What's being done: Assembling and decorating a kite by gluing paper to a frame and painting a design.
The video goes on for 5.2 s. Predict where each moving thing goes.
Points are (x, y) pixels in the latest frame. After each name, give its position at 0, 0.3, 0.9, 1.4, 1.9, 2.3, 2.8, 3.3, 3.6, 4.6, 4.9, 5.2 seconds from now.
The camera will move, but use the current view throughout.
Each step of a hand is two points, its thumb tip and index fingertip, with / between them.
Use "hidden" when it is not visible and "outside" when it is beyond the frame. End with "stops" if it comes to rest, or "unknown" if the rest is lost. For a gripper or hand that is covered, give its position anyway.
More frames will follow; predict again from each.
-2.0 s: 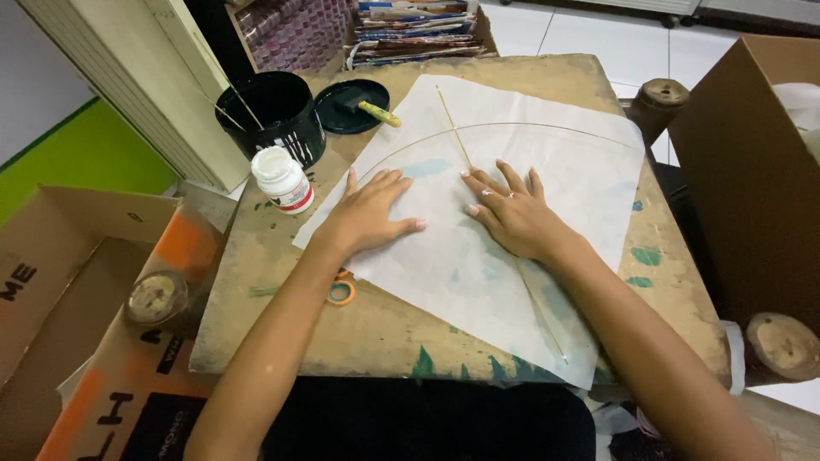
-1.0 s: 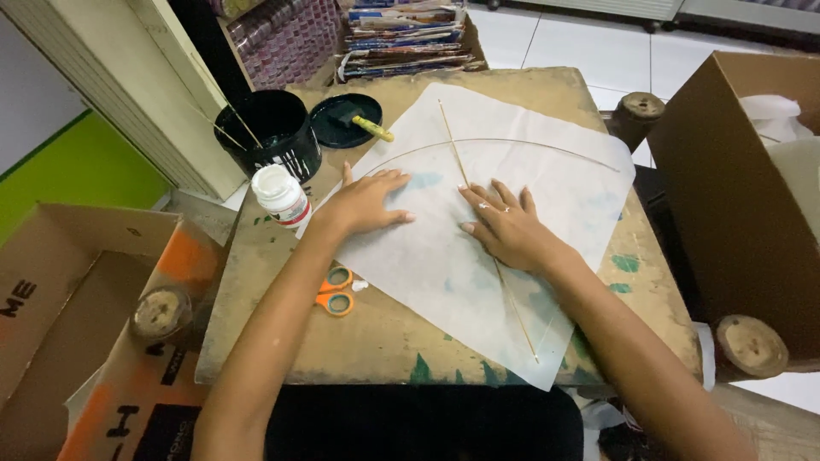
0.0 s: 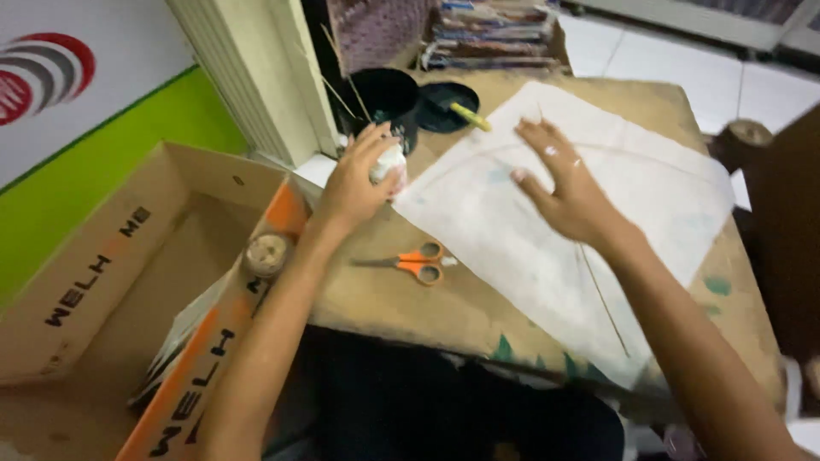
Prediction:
white glue jar with red label: (388, 166) (386, 169) (395, 147) (518, 178) (513, 196) (512, 197) (511, 193) (512, 196) (512, 195) (513, 195) (511, 195) (506, 189)
left hand: (398, 173)/(397, 142) (381, 184)/(363, 147) (410, 169)/(385, 121) (514, 200)/(520, 149) (508, 214)/(523, 169) (505, 216)/(518, 172) (504, 214)/(514, 169) (506, 218)/(515, 172) (506, 218)/(516, 171) (505, 218)/(513, 170) (506, 218)/(512, 171) (504, 215)/(507, 164)
right hand: (518, 176)/(516, 129) (421, 189)/(415, 145) (476, 190)/(468, 149) (572, 210)/(566, 171) (546, 236)/(531, 210) (548, 231)/(536, 205) (546, 227)/(533, 207) (544, 226)/(531, 204) (544, 232)/(535, 201) (547, 229)/(533, 206) (543, 233)/(531, 209) (551, 226)/(533, 198)

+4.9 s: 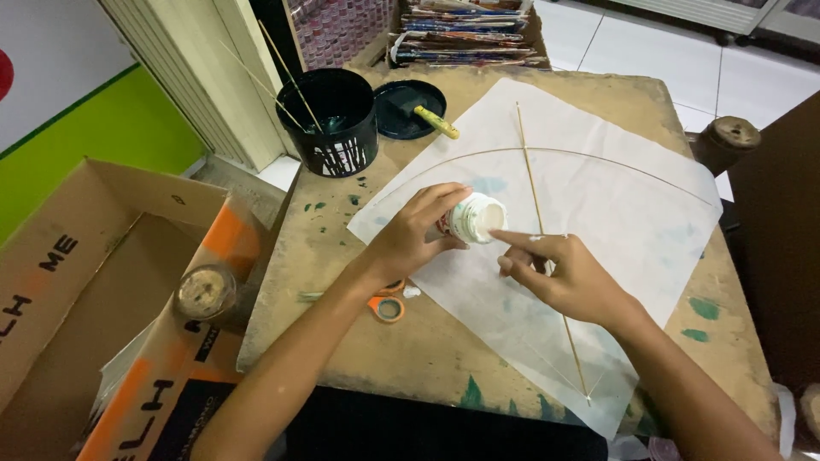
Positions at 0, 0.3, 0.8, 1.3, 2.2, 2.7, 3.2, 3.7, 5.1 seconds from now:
white glue jar with red label: (474, 218) (468, 212) (366, 221) (318, 223) stops
bamboo kite frame: (537, 201) (537, 201) (537, 201) (537, 201) (532, 204) (574, 168) (554, 135) (563, 126) (560, 132)
left hand: (468, 247)/(473, 194) (465, 243)/(466, 186) (367, 254)/(347, 195) (325, 259)/(285, 193) (490, 240)/(496, 214) (489, 210)/(492, 193) (527, 266)/(518, 267) (503, 237)/(502, 252) (490, 243)/(495, 249)
right hand: (508, 266)/(495, 236) (516, 258)/(496, 225) (429, 238)/(399, 211) (366, 241)/(351, 213) (553, 322)/(544, 251) (622, 273)/(622, 195) (542, 203)/(560, 161) (534, 196)/(546, 160) (522, 254)/(499, 223)

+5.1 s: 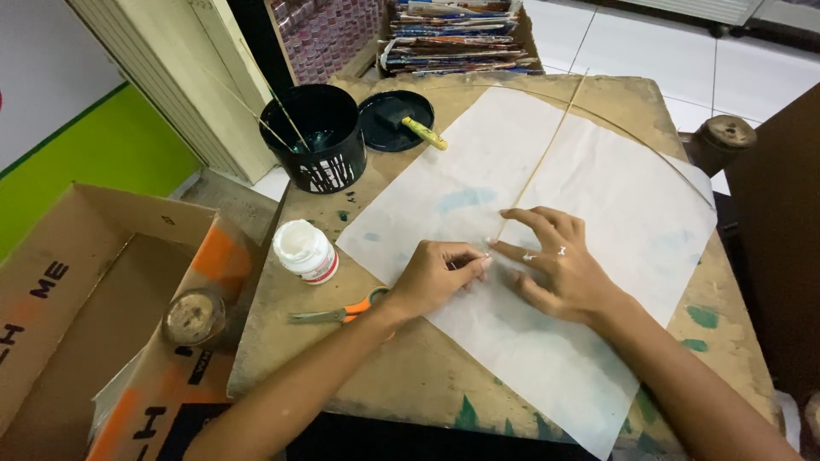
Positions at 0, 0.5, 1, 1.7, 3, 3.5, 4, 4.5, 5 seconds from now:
bamboo kite frame: (548, 147) (549, 150) (549, 152) (553, 152) (597, 174) stops
right hand: (513, 276)/(489, 244) (512, 265)/(497, 235) (515, 270)/(512, 242) (518, 275)/(507, 228) (534, 274)/(514, 238) (527, 270)/(533, 225) (510, 278)/(521, 220) (499, 291)/(499, 228) (536, 255)/(537, 211)

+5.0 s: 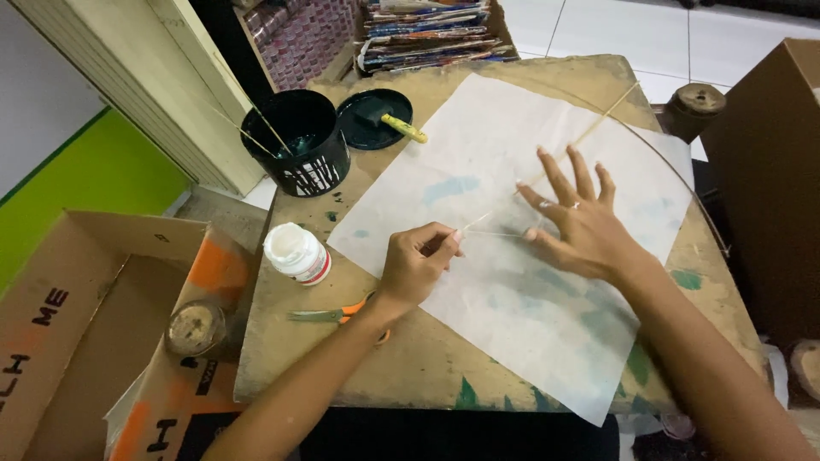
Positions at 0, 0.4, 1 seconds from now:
right hand: (519, 234)/(518, 191) (533, 223)/(538, 197) (530, 217)/(534, 192)

